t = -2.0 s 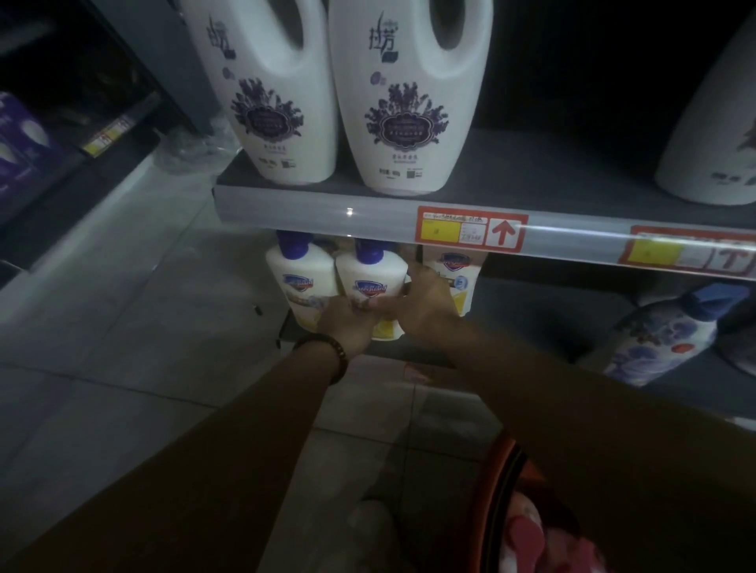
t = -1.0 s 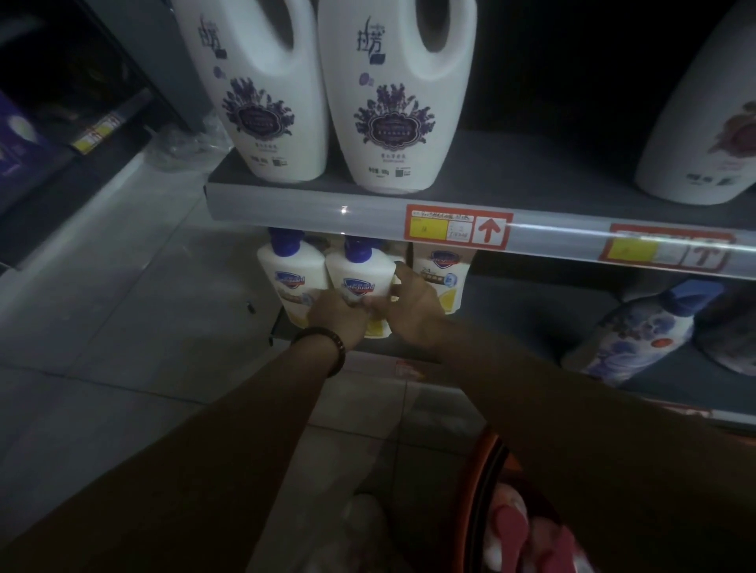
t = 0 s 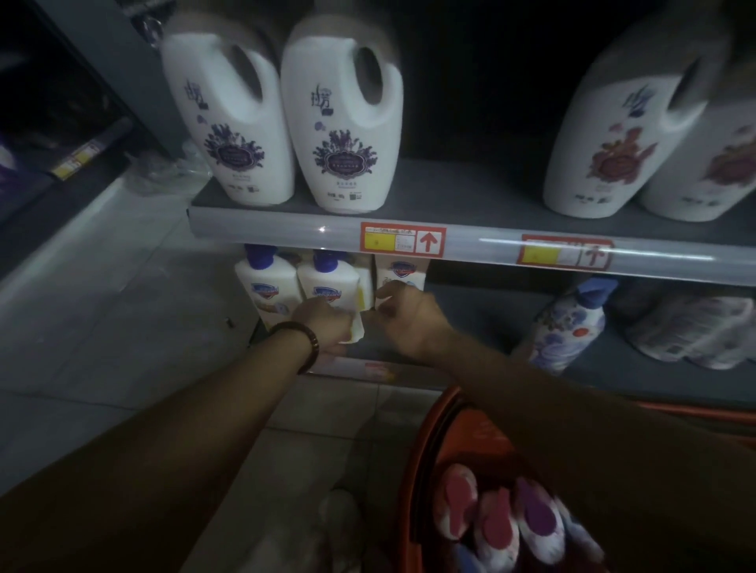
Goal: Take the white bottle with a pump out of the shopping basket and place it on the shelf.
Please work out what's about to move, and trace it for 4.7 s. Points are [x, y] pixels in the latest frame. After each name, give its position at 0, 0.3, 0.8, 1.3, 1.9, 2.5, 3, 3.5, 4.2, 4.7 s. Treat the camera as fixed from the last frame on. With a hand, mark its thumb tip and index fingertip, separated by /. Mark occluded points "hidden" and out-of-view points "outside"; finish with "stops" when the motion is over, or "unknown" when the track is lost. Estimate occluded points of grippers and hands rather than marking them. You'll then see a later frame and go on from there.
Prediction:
left hand: [354, 313]/[349, 321] [383, 314]/[388, 324] [437, 335]/[464, 346] [621, 404]/[643, 422] [748, 512]/outside outside outside outside outside outside
right hand: [369, 311]/[378, 294] [382, 321]/[390, 305] [464, 336]/[447, 322] [643, 431]/[635, 412] outside outside outside outside outside outside

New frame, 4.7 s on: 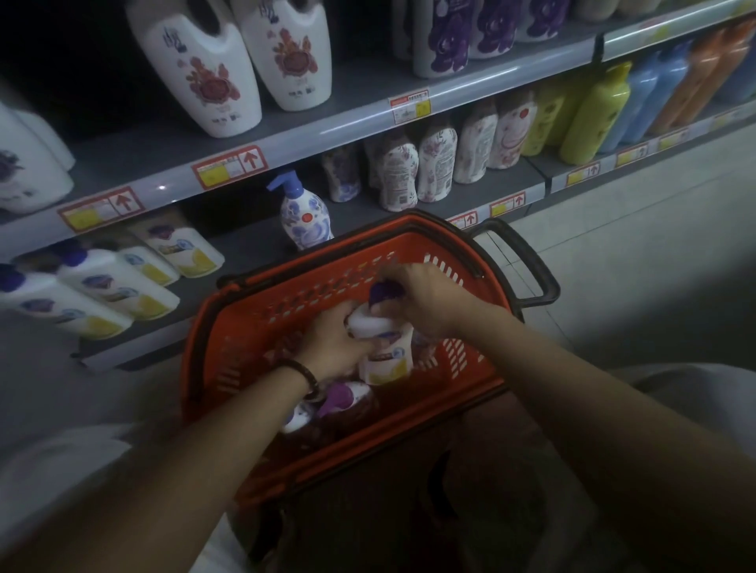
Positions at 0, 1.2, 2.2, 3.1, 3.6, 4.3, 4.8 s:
white Safeguard pump bottle with yellow label: [383, 338] [220, 244] [134, 255] [166, 257] [166, 261] [162, 262] [158, 263]
left hand: [387, 342]/[375, 317] [240, 254]/[217, 201] [146, 265]/[118, 225] [163, 268]/[148, 246] [149, 266]/[129, 247] [136, 269]/[122, 241] [126, 265]/[112, 236]
right hand: [373, 310]/[385, 298] [192, 221]/[211, 188] [138, 271]/[123, 229] [159, 266]/[154, 235] [163, 263]/[159, 241] [160, 263]/[158, 237] [159, 263]/[159, 228]

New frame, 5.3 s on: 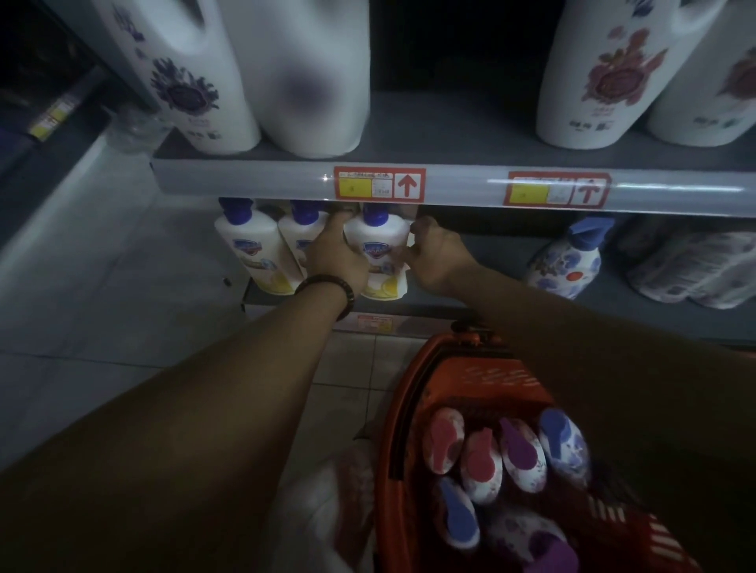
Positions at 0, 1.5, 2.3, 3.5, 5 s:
blue floral white pump bottle: hidden [696, 506] [696, 506] [699, 510] outside
left hand: [358, 248]/[356, 210] [659, 348]/[649, 367] [710, 459]/[699, 438] [733, 500]/[721, 466] outside
right hand: [392, 250]/[407, 229] [713, 332]/[702, 316] outside [721, 487]/[718, 472] outside

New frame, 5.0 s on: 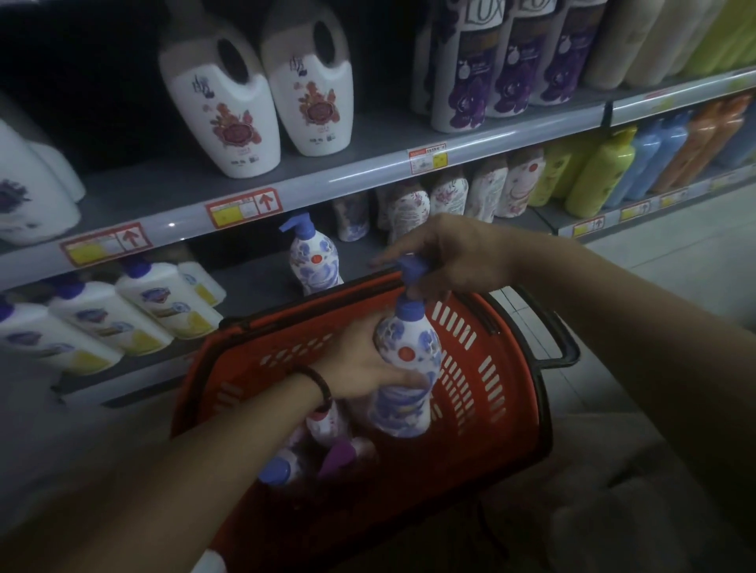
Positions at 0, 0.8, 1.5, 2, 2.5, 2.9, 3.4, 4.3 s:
blue floral white pump bottle: [314, 260] [314, 260] [314, 260] [314, 260] [314, 260] [314, 260] [301, 253] [281, 265]
blue floral white pump bottle: [405, 366] [387, 330] [356, 265] [339, 205] [345, 206] [358, 226] [363, 245] [332, 257]
left hand: [430, 379]/[417, 325] [411, 325]/[392, 287] [394, 277]/[362, 223] [349, 234]/[326, 183] [320, 225]/[319, 204] [311, 269]/[283, 263] [322, 260]/[312, 242] [297, 261]/[282, 240]
right hand: [414, 292]/[372, 263] [395, 288]/[401, 275] [350, 268]/[357, 241] [334, 221]/[343, 184] [352, 219]/[361, 184] [366, 240]/[368, 210] [371, 257]/[369, 230] [342, 263]/[342, 241]

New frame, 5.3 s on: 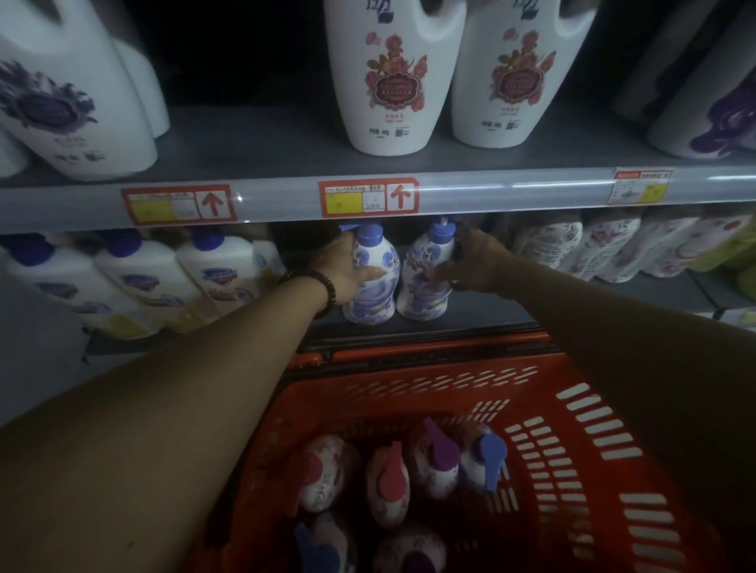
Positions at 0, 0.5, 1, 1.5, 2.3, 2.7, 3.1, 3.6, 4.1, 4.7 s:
blue floral white pump bottle: [481, 457] [481, 457] [481, 457] [481, 457] [481, 457] [475, 478] [475, 477] [494, 480] [499, 478] [486, 453]
left hand: [382, 270]/[366, 232] [383, 271]/[363, 258] [383, 273]/[355, 274] [475, 354]/[456, 368] [503, 468]/[494, 444] [510, 480]/[500, 458] [499, 474]/[489, 454] [487, 472]/[480, 455] [508, 520]/[488, 459] [565, 530]/[540, 406]
right hand: [428, 277]/[434, 252] [435, 280]/[448, 248] [500, 297]/[513, 271] [506, 353]/[509, 333] [515, 482]/[483, 454] [512, 481]/[479, 452] [504, 491]/[488, 458] [531, 492]/[504, 462] [526, 458]/[530, 445] [537, 397]/[567, 405]

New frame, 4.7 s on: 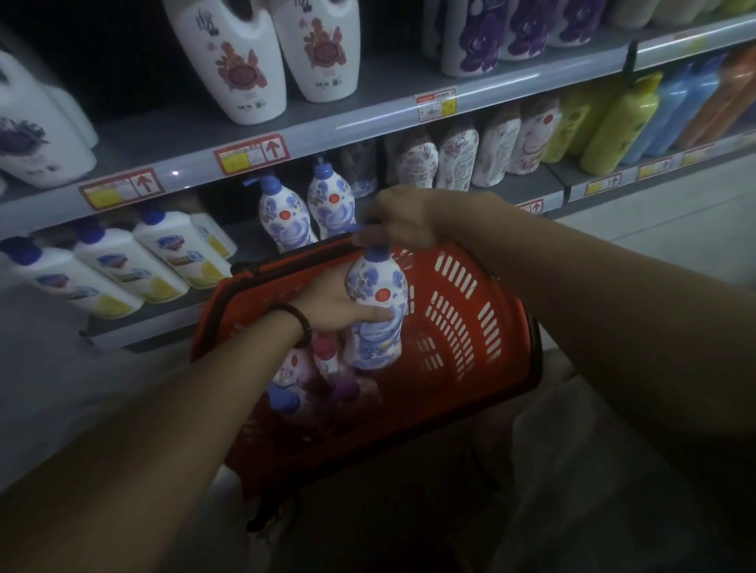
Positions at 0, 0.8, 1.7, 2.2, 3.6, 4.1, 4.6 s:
blue floral white pump bottle: [376, 306] [366, 261] [366, 199] [363, 156] [384, 184] [387, 191] [383, 197]
left hand: [396, 312]/[384, 257] [376, 260]/[374, 227] [390, 196]/[364, 162] [368, 153]/[356, 122] [388, 189]/[375, 156] [383, 192]/[371, 162] [378, 190]/[368, 199]
right hand: [354, 238]/[381, 243] [362, 232]/[374, 224] [376, 221]/[374, 189] [373, 175]/[374, 141] [388, 198]/[388, 162] [389, 202]/[390, 171] [384, 207]/[386, 182]

